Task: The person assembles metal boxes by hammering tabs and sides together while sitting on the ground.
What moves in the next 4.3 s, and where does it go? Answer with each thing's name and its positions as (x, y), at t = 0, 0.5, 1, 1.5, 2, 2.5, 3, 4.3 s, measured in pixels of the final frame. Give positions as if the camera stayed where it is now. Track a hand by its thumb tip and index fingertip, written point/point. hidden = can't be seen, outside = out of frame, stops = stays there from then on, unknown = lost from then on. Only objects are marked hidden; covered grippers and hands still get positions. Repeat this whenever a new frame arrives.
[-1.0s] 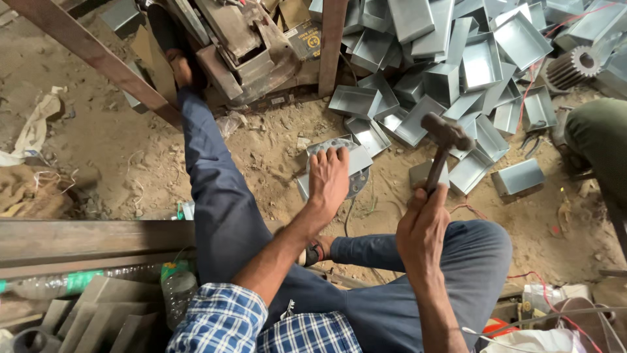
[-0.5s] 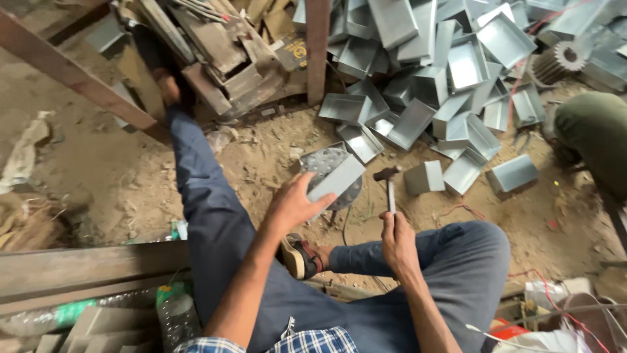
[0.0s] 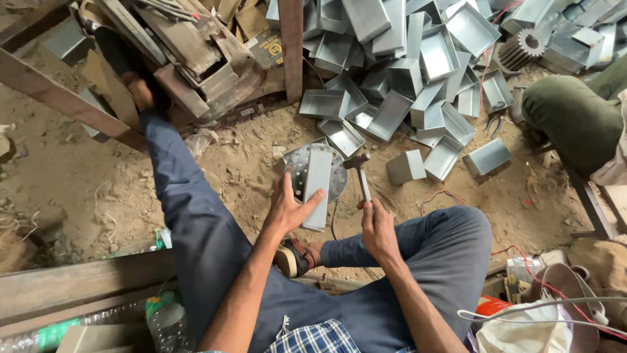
small hammer: (362, 178) (348, 185) (345, 192) (345, 194) (345, 192) (346, 193) (347, 193) (366, 167)
left hand: (324, 199)/(291, 168) (313, 186)/(291, 178) (313, 182)/(278, 178) (314, 182)/(286, 180) (312, 183)/(287, 177) (313, 181)/(292, 174) (316, 181)/(283, 177) (320, 189)/(294, 177)
right hand: (367, 202)/(360, 206) (357, 208)/(358, 208) (351, 214)/(356, 214) (350, 215)/(356, 216) (350, 213)/(357, 217) (351, 214)/(356, 215) (353, 214)/(357, 216) (370, 200)/(378, 187)

